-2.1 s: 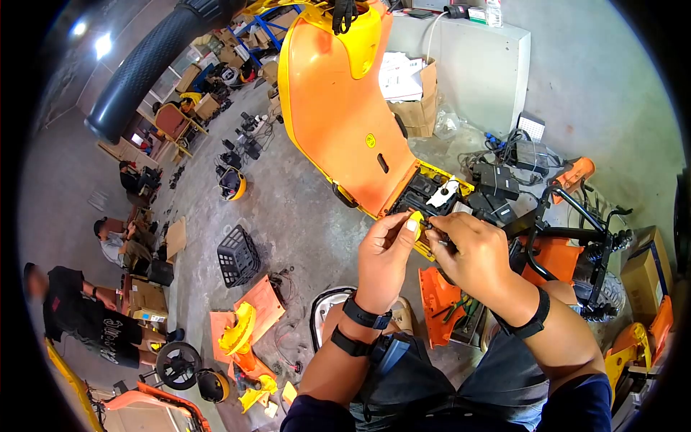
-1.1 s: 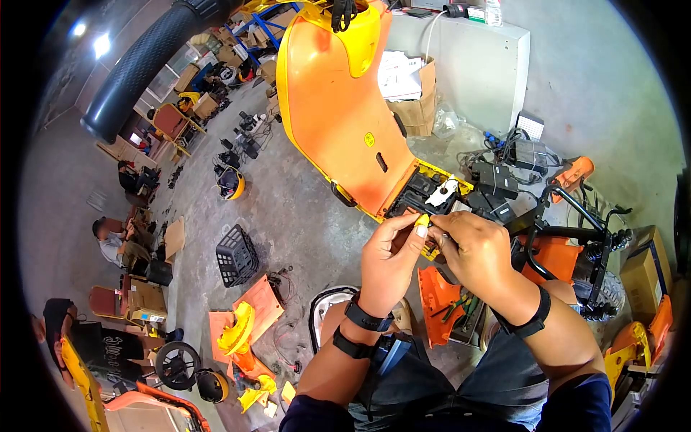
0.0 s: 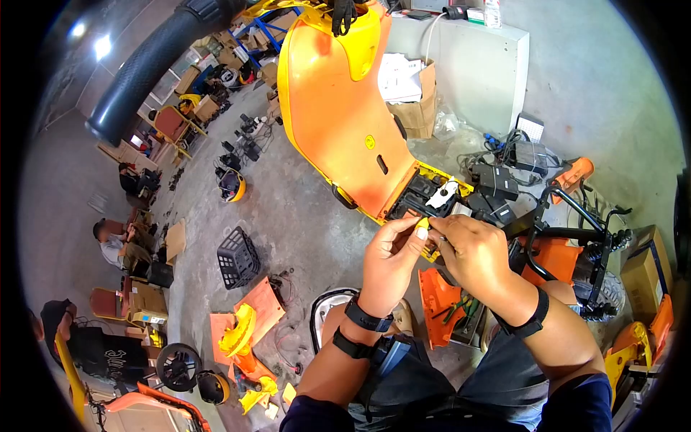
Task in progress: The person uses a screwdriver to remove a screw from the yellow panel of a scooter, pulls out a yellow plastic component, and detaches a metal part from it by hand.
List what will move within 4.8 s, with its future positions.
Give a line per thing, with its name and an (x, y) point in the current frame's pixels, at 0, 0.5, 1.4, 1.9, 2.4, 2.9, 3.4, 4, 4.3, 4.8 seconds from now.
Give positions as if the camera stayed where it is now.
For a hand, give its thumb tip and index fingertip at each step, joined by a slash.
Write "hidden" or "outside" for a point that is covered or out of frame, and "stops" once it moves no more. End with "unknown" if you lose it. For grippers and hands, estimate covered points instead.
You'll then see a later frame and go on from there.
small yellow plastic component: (422, 225) (423, 224) (398, 222) (397, 223) (398, 226) (404, 229) (406, 225) (411, 225) stops
left hand: (421, 231)/(421, 218) (421, 230)/(419, 216) (379, 215)/(397, 206) (379, 220)/(394, 208) (409, 236)/(390, 209) (413, 239)/(398, 211) (393, 222)/(410, 205) (399, 222)/(414, 212) (410, 226)/(415, 213) (415, 229)/(417, 218)

